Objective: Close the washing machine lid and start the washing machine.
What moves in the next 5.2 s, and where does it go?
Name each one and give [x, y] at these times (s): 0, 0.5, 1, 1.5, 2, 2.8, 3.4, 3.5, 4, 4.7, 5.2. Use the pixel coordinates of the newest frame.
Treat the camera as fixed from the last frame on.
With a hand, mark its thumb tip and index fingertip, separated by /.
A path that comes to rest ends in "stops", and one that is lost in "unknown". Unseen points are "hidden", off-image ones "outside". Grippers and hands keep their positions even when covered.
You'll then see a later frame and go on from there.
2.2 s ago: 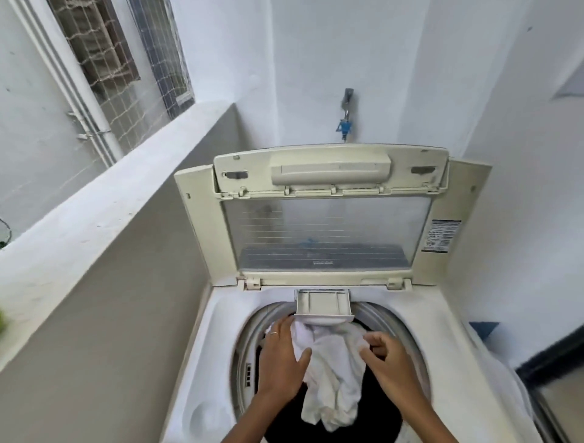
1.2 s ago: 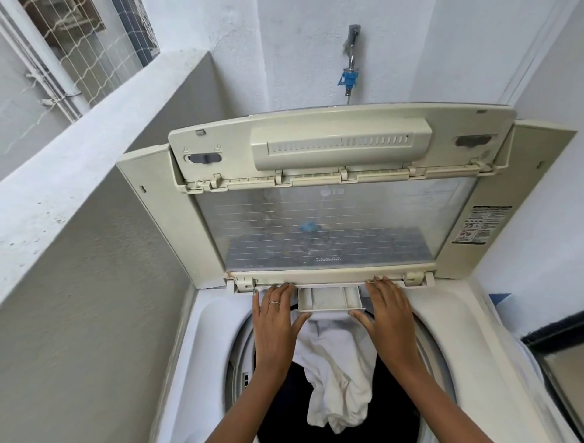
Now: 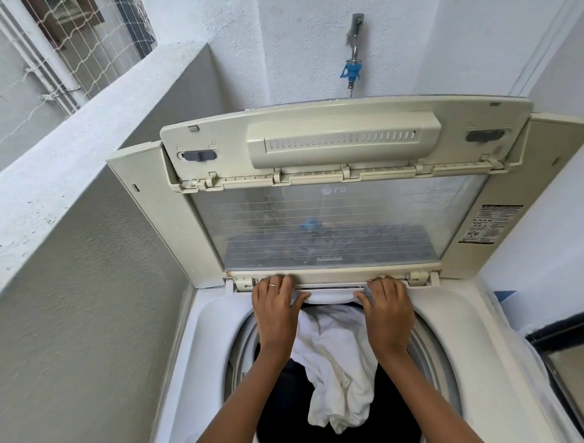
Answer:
folding washing machine lid with window: [334, 199] [334, 199] [334, 199] [334, 199] [334, 202] [347, 279] [345, 356] [345, 358] [344, 368] [342, 374] [342, 374]
left hand: [307, 288]/[288, 286] [305, 286]/[289, 287] [296, 292]/[290, 285] [314, 235]/[311, 212] [295, 99]/[277, 112] [326, 371]/[301, 326] outside outside outside outside outside
right hand: [359, 293]/[372, 288] [358, 292]/[373, 290] [363, 296]/[371, 291] [409, 249]/[400, 232] [342, 121]/[349, 86] [352, 390]/[369, 360] outside outside outside outside outside

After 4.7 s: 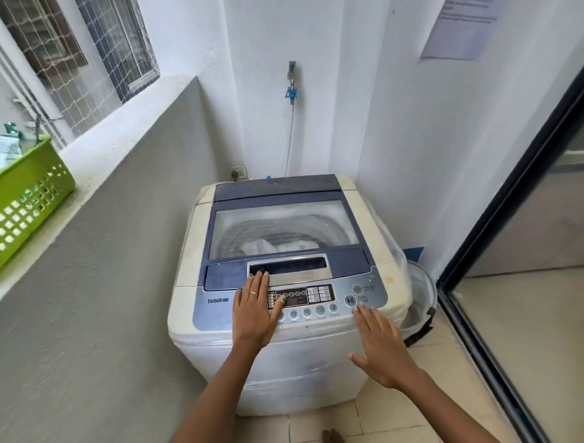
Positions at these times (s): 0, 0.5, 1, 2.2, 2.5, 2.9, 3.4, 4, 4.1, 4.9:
left hand: [283, 295]/[265, 272] [275, 289]/[266, 274] [272, 284]/[265, 273] [271, 289]/[265, 273] [270, 290]/[265, 273] [263, 291]/[260, 277] [264, 303]/[253, 284] [270, 302]/[253, 285] stops
right hand: [345, 346]/[358, 301] [356, 330]/[354, 284] [355, 313]/[353, 295] [354, 307]/[354, 289] [356, 307]/[353, 290] [361, 304]/[353, 290] [363, 305]/[352, 294] [363, 305]/[352, 296] [363, 305]/[353, 295] [366, 319]/[354, 302]

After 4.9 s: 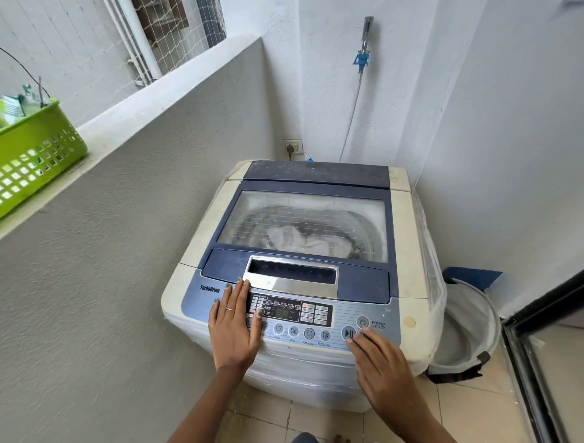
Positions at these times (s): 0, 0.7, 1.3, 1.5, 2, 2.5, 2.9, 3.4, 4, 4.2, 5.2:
left hand: [255, 309]/[247, 283] [254, 309]/[247, 283] [255, 308]/[247, 283] [254, 308]/[247, 282] [254, 309]/[248, 284] [253, 309]/[247, 283] [239, 296]/[247, 278] [237, 280]/[261, 275] stops
right hand: [363, 362]/[354, 337] [359, 356]/[348, 338] [364, 347]/[349, 338] [368, 349]/[350, 337] [369, 351]/[349, 338] [361, 373]/[346, 340] [349, 342]/[340, 333] [327, 285]/[313, 284] [326, 288]/[314, 288] stops

